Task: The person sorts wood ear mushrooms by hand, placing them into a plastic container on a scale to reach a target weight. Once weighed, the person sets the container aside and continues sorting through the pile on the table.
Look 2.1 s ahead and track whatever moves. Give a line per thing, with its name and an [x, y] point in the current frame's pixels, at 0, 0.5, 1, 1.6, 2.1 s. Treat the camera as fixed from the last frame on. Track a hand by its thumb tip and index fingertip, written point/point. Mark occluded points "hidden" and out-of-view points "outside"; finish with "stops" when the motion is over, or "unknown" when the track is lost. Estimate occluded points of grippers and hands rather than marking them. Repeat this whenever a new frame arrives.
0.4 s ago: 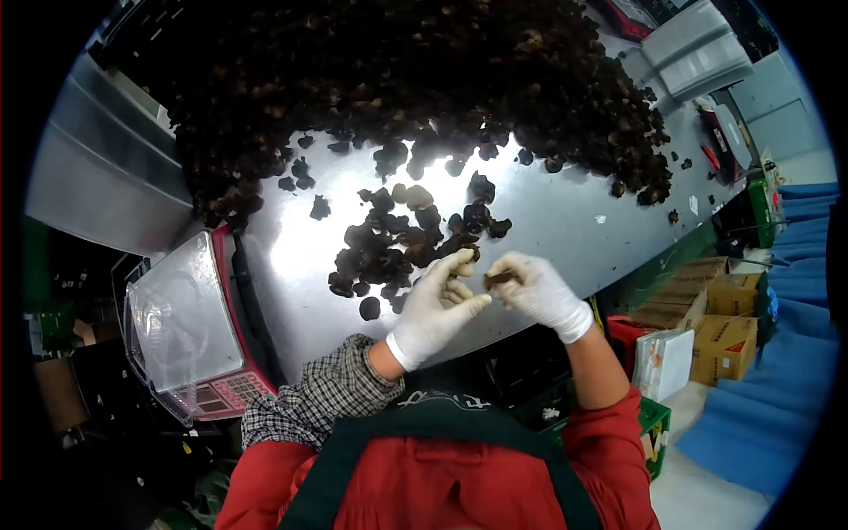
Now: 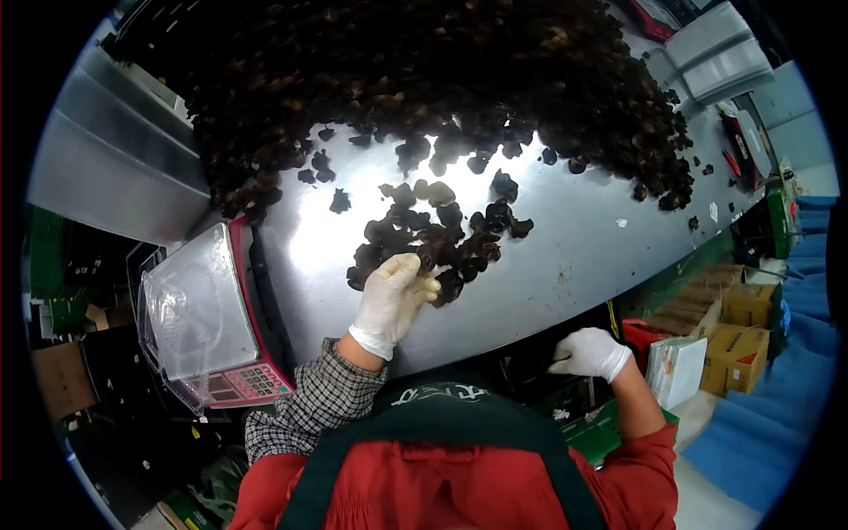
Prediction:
small oval wood ear mushroom: [421, 189] [421, 189] [421, 189] [493, 288] hidden
left hand: [413, 255]/[423, 259] [377, 259]/[371, 250] [384, 189]/[385, 184] [492, 297]/[498, 272] [428, 229]/[429, 215]
right hand: [557, 368]/[565, 360] [442, 185]/[443, 179] [592, 295]/[597, 271] [528, 199]/[524, 194] [599, 287]/[601, 269]

